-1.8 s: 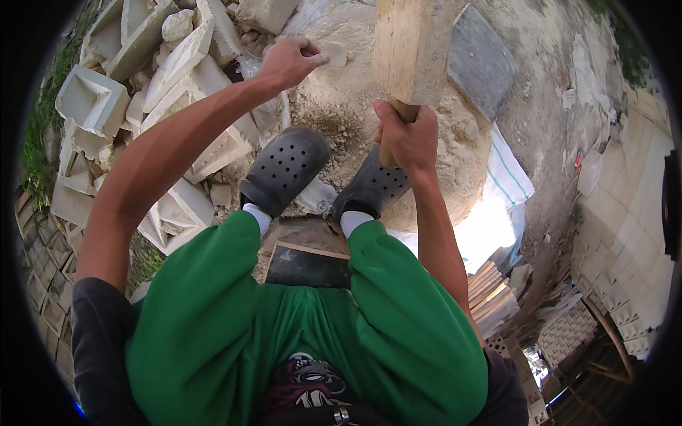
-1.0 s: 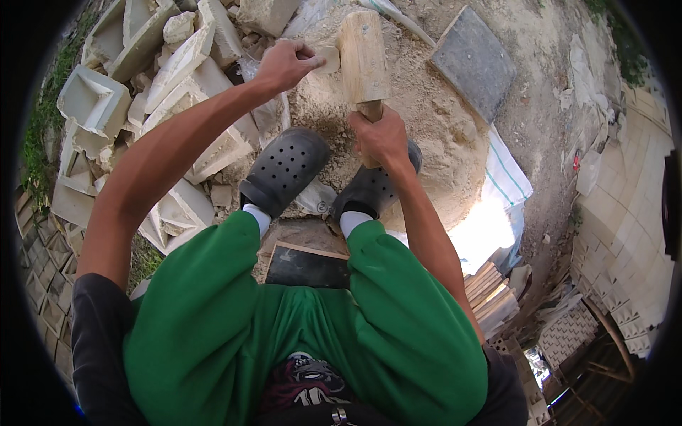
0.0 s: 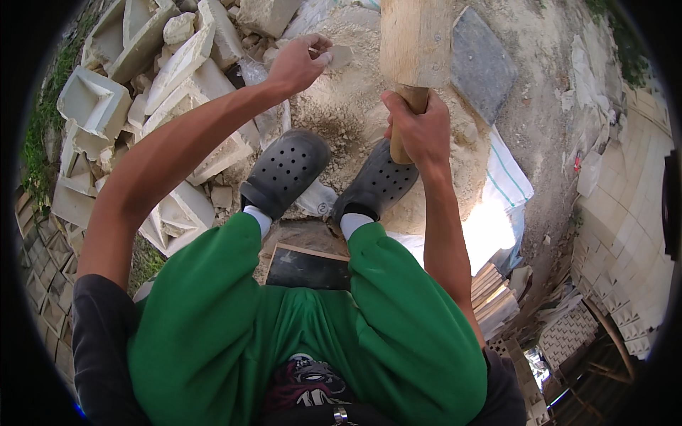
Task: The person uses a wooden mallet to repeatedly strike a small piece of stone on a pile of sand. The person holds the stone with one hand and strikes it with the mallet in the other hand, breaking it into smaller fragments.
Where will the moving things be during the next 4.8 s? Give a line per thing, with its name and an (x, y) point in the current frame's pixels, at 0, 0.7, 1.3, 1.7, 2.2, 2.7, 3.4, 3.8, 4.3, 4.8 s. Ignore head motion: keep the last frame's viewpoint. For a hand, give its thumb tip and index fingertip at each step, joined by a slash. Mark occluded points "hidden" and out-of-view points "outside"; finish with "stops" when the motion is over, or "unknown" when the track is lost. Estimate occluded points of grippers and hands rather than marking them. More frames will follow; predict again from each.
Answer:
wooden mallet: (415, 59) (418, 65) (377, 76) (391, 73) (368, 71) (367, 79) (382, 61) (369, 61) (374, 55) (374, 61)
small flat stone piece: (339, 56) (338, 62) (339, 58) (337, 59) (334, 58) (335, 61) (330, 62) (333, 61) (328, 60) (326, 62)
left hand: (332, 57)/(328, 44) (330, 62)/(321, 55) (332, 58)/(323, 53) (330, 58)/(321, 53) (328, 59)/(319, 54) (328, 59)/(320, 53) (324, 59)/(316, 54) (325, 59)/(317, 54) (324, 58)/(314, 49) (321, 60)/(313, 50)
right hand: (385, 95)/(394, 100) (368, 106)/(372, 107) (362, 112)/(365, 116) (358, 111)/(363, 112) (358, 111)/(363, 114) (354, 115)/(360, 117) (361, 104)/(371, 102) (358, 110)/(368, 108) (362, 107)/(370, 109) (357, 104)/(367, 102)

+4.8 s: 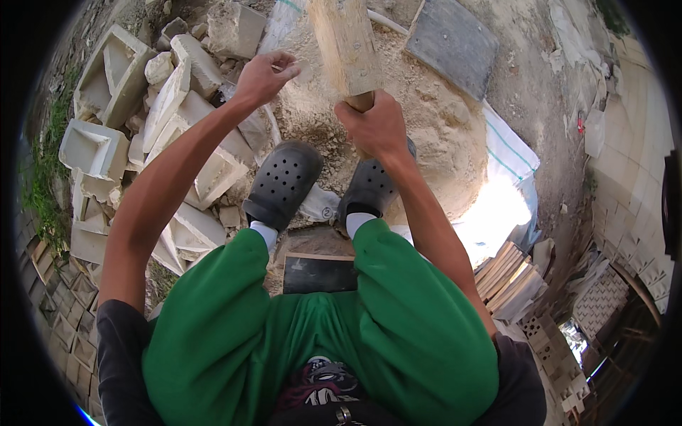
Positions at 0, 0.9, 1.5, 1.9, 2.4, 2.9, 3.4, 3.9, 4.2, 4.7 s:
wooden mallet: (348, 62) (358, 60) (370, 47) (366, 48) (368, 51) (358, 51) (357, 64) (354, 64) (344, 69) (335, 72)
small flat stone piece: (306, 71) (309, 70) (309, 65) (307, 65) (304, 68) (303, 69) (304, 69) (301, 69) (301, 73) (288, 78)
left hand: (300, 70)/(292, 62) (304, 73)/(295, 75) (301, 68)/(295, 72) (302, 68)/(296, 72) (299, 70)/(294, 75) (299, 71)/(292, 75) (296, 71)/(287, 73) (295, 74)/(286, 79) (296, 78)/(286, 81) (285, 80)/(279, 86)
right hand: (340, 106)/(351, 102) (353, 111)/(361, 111) (343, 103)/(355, 99) (348, 104)/(360, 99) (348, 102)/(356, 101) (344, 102)/(355, 97) (336, 112)/(347, 101) (336, 112)/(348, 103) (340, 118)/(352, 113) (334, 122)/(348, 109)

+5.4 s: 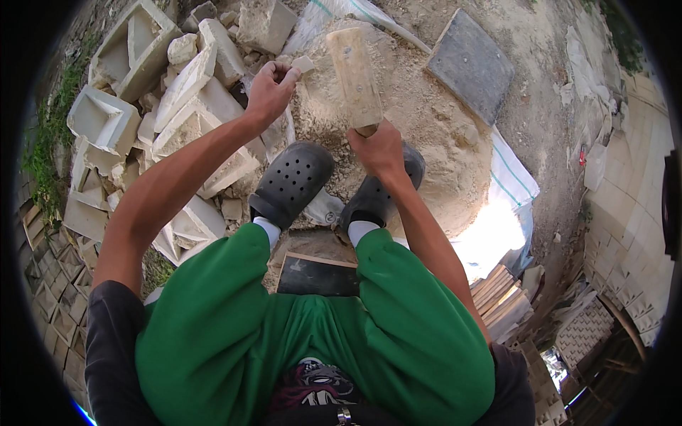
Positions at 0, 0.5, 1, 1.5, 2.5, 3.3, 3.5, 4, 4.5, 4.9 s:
wooden mallet: (357, 89) (399, 61) (385, 68) (393, 64) (406, 71) (371, 65) (363, 82) stops
small flat stone piece: (304, 65) (335, 70) (333, 70) stops
left hand: (297, 70)/(291, 75) (329, 74)/(320, 77) stops
right hand: (348, 131)/(358, 124) (375, 108)/(385, 110) (366, 117)/(377, 115) (369, 111)/(376, 112) (360, 115)/(367, 111) (359, 113)/(371, 111) (354, 120)/(364, 119) (355, 125)/(361, 125) stops

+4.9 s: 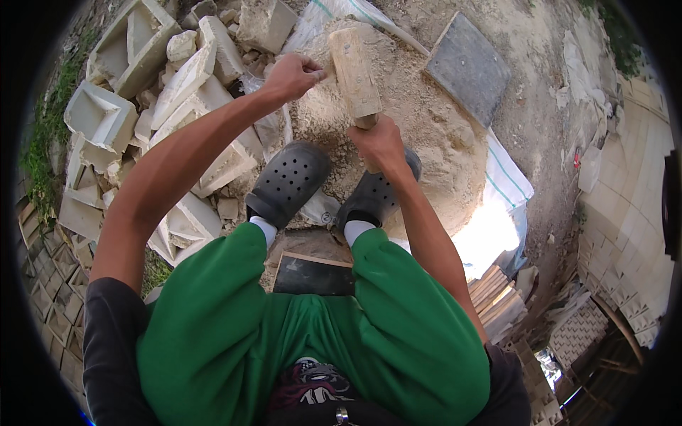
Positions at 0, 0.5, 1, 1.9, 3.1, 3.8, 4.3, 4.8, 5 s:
wooden mallet: (358, 87) (365, 83) (356, 90) (383, 84) (350, 95) (351, 75) (356, 63) (365, 73) (403, 68)
small flat stone piece: (327, 75) (327, 74) (326, 72) (330, 78) (314, 81) (305, 85) (302, 88) (288, 103) (289, 100)
left hand: (325, 75)/(316, 75) (324, 75)/(316, 75) (325, 75)/(320, 65) (330, 85)/(322, 78) (311, 84)/(305, 79) (304, 86)/(298, 82) (303, 87)/(295, 83) (289, 102)/(280, 97) (289, 97)/(281, 93)
right hand: (351, 126)/(359, 123) (354, 124)/(364, 122) (345, 130)/(356, 127) (366, 130)/(373, 131) (340, 135)/(349, 131) (343, 120)/(357, 110) (343, 111)/(355, 107) (355, 117)/(363, 119) (378, 107)/(386, 114)

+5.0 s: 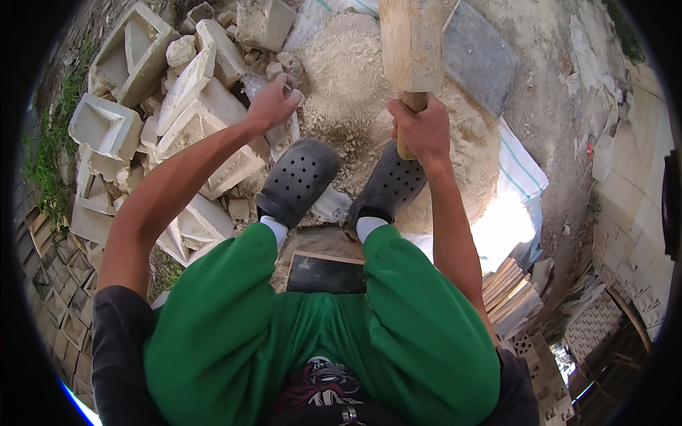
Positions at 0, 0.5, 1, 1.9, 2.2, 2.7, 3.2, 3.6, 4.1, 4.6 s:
wooden mallet: (412, 60) (387, 58) (385, 62) (356, 69) (347, 82) (449, 81) (455, 77) (461, 83) (481, 89) (476, 79)
small flat stone piece: (298, 96) (294, 77) hidden hidden hidden hidden hidden hidden hidden hidden
left hand: (298, 94)/(290, 89) (296, 76)/(291, 65) (318, 81)/(305, 48) (302, 96)/(289, 66) (300, 88)/(288, 58) (395, 110)/(392, 70) (379, 113)/(375, 72) (398, 106)/(391, 68) (398, 124)/(395, 87) (407, 88)/(390, 47)
right hand: (389, 101)/(397, 108) (380, 104)/(387, 107) (374, 107)/(384, 107) (346, 114)/(360, 110) (346, 125)/(360, 121) (415, 116)/(417, 126) (422, 113)/(423, 122) (426, 117)/(427, 127) (446, 117)/(444, 127) (440, 113)/(439, 126)

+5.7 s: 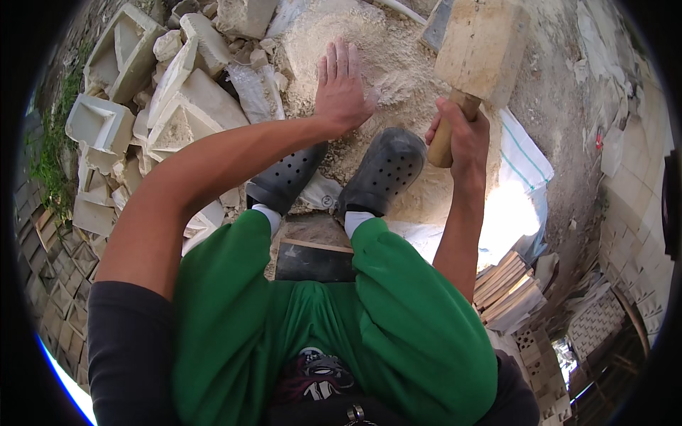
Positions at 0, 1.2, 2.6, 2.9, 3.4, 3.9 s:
wooden mallet: (478, 64) (500, 119) (496, 116) (496, 120) (486, 114) hidden
left hand: (377, 84)/(353, 46) (360, 93)/(312, 93) (457, 116)/(428, 93) (374, 112)/(349, 98) (391, 114)/(359, 111) (399, 121)/(372, 120)
right hand: (441, 98)/(439, 114) (466, 148)/(464, 153) (466, 143)/(466, 153) (466, 148)/(467, 156) (458, 146)/(459, 153) unknown

